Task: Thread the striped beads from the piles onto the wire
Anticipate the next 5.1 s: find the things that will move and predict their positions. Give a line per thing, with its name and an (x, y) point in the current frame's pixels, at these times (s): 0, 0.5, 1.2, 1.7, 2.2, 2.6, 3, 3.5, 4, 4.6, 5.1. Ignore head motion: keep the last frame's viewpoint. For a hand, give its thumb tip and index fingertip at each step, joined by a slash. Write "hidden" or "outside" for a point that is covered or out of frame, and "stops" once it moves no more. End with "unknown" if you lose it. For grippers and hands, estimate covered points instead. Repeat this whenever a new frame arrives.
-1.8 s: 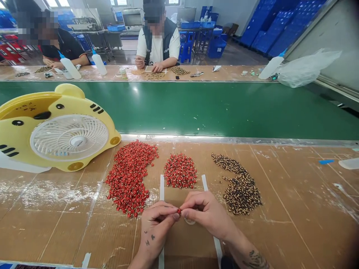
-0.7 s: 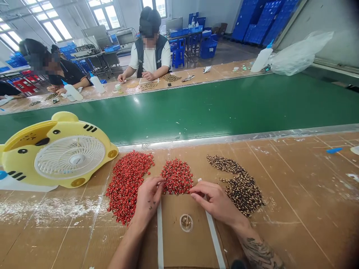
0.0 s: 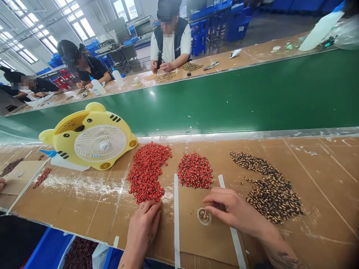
thin wooden toothpick: (205, 214) (206, 213) (204, 215) (203, 215) (203, 214) (209, 213) (208, 198) (207, 198) (207, 197) (204, 213) (204, 213)
small red bead: hidden (176, 201) (190, 189) (191, 189) (193, 191) (196, 194) (200, 197) (199, 198) (199, 196) (196, 193) (194, 191)
left hand: (158, 209)/(161, 207) (172, 204)/(176, 207) (190, 189)/(189, 185) (191, 190)/(190, 186) (193, 191)/(192, 186) (196, 194)/(195, 190) (201, 198)/(201, 196) (199, 198)/(200, 196) (200, 198)/(199, 195) (196, 194)/(196, 191) (195, 193)/(195, 190)
right hand: (205, 207)/(204, 206) (208, 206)/(208, 208) (208, 213)/(211, 219) (205, 212)/(211, 221) (207, 211)/(213, 221) (213, 210)/(217, 217) (216, 198)/(216, 203) (214, 197)/(215, 202) (215, 195)/(222, 205) (250, 172)/(247, 176) (246, 179)/(242, 182)

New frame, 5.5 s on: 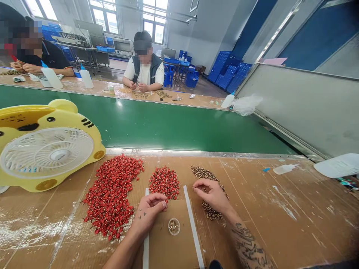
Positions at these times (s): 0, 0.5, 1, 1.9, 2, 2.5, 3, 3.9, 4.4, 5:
small red bead: (167, 202) (169, 200) (169, 200) (170, 204) (170, 203) (169, 201) (164, 185) hidden hidden hidden
small red bead: hidden hidden hidden hidden hidden hidden hidden hidden (151, 189) (169, 206)
black and gold striped bead: (194, 187) (170, 201) (171, 200) (172, 204) (171, 202) (170, 201) hidden hidden hidden hidden
left hand: (168, 203)/(167, 200) (168, 202)/(169, 202) (167, 202)/(170, 202) (169, 205)/(169, 205) (168, 204)/(168, 204) (168, 203)/(169, 203) (162, 188)/(166, 186) (139, 181)/(139, 185) (149, 191)/(150, 195) (172, 205)/(168, 211)
right hand: (195, 188)/(193, 190) (171, 202)/(170, 201) (172, 202)/(170, 201) (172, 203)/(170, 205) (171, 203)/(170, 206) (170, 201)/(168, 204) (179, 195)/(176, 199) (175, 220)/(176, 223) (174, 222)/(176, 224) (173, 224)/(179, 226)

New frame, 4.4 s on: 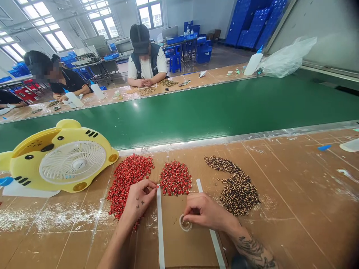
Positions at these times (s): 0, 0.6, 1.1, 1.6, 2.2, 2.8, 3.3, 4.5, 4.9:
thin wooden toothpick: (185, 221) hidden hidden (186, 224) (186, 204) (185, 204) (188, 208) (189, 217) (188, 203)
small red bead: (158, 186) (176, 203) (179, 206) (178, 206) (178, 206) (179, 206) (178, 204) (176, 199) (179, 202)
left hand: (156, 189)/(157, 192) (178, 203)/(176, 207) (178, 206)/(177, 209) (177, 207)/(176, 209) (179, 207)/(177, 210) (178, 206)/(177, 210) (174, 205)/(178, 207) (174, 200)/(174, 203) (177, 203)/(177, 207)
right hand: (184, 219)/(186, 221) (183, 220)/(190, 222) (181, 216)/(189, 218) (182, 218)/(190, 221) (189, 200)/(193, 207) (188, 200)/(191, 206) (194, 208)/(194, 211) (188, 210)/(197, 216) (192, 198)/(195, 206)

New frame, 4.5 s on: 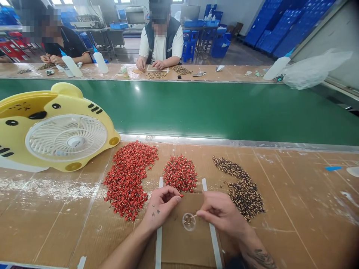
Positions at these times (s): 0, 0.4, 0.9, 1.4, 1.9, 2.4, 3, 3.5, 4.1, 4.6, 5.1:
thin wooden toothpick: (194, 216) (194, 202) (193, 202) (188, 219) stops
small red bead: (182, 196) (185, 200) (186, 202) (184, 199) (180, 195) (181, 196) (180, 196) (178, 197) (179, 202) (178, 194) (172, 180)
black and gold striped bead: hidden hidden hidden hidden hidden (214, 188) (182, 196) (180, 198) (181, 202) (179, 194) hidden
left hand: (180, 197)/(179, 200) (183, 200)/(182, 204) (183, 202)/(183, 206) (183, 199)/(182, 203) (180, 195)/(178, 198) (180, 197)/(179, 200) (178, 197)/(179, 200) (177, 198)/(180, 203) (178, 203)/(180, 207) (173, 193)/(177, 197) (170, 180)/(173, 185)
right hand: (197, 211)/(204, 218) (203, 200)/(206, 208) (199, 200)/(201, 207) (188, 215)/(201, 218) (229, 186)/(222, 186) (216, 188)/(213, 191) (186, 198)/(182, 198) (184, 200)/(178, 202) (186, 204)/(181, 208) (185, 196)/(180, 195) (202, 198)/(198, 199)

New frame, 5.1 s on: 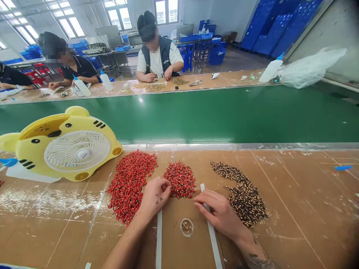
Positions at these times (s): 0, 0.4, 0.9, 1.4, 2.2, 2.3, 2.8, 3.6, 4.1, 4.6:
thin wooden toothpick: (187, 226) (187, 226) (187, 226) (186, 226) (185, 225) (186, 225) (191, 211) (187, 210) (188, 222) (187, 225)
left hand: (169, 187)/(172, 191) (145, 178)/(148, 177) (151, 176)/(153, 180) (154, 186)/(157, 190) (178, 208)/(178, 207) (177, 209)/(178, 208) (178, 210)/(181, 211) (179, 211)/(181, 212) (178, 209)/(179, 208) (180, 207)/(178, 207)
right hand: (198, 203)/(194, 204) (199, 208)/(196, 210) (191, 215)/(189, 219) (185, 221)/(182, 219) (187, 220)/(191, 224) (188, 220)/(191, 224) (199, 209)/(198, 213) (195, 207)/(197, 213) (192, 217)/(197, 224) (211, 191)/(210, 195)

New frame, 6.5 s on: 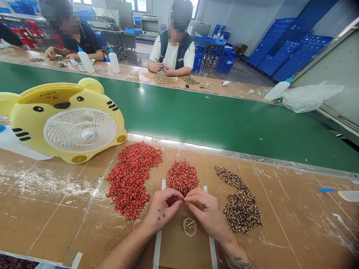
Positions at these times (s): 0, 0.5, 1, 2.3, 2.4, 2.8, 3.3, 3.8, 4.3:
thin wooden toothpick: (191, 223) (191, 223) (191, 223) (191, 223) (191, 223) (191, 223) (189, 226) (188, 224) (199, 209)
small red bead: hidden hidden hidden hidden hidden (164, 169) (186, 202) stops
left hand: (180, 202)/(184, 204) (181, 203)/(183, 206) (178, 205)/(181, 209) (159, 167)/(158, 172) (157, 168)/(158, 172) (162, 173)/(165, 175) (184, 205)/(185, 204) stops
right hand: (188, 201)/(183, 204) (188, 202)/(186, 205) (186, 203)/(184, 208) (199, 209)/(196, 213) (199, 212)/(196, 216) (196, 218)/(195, 222) (193, 223)/(194, 228) (191, 219)/(193, 225) (210, 208)/(209, 213)

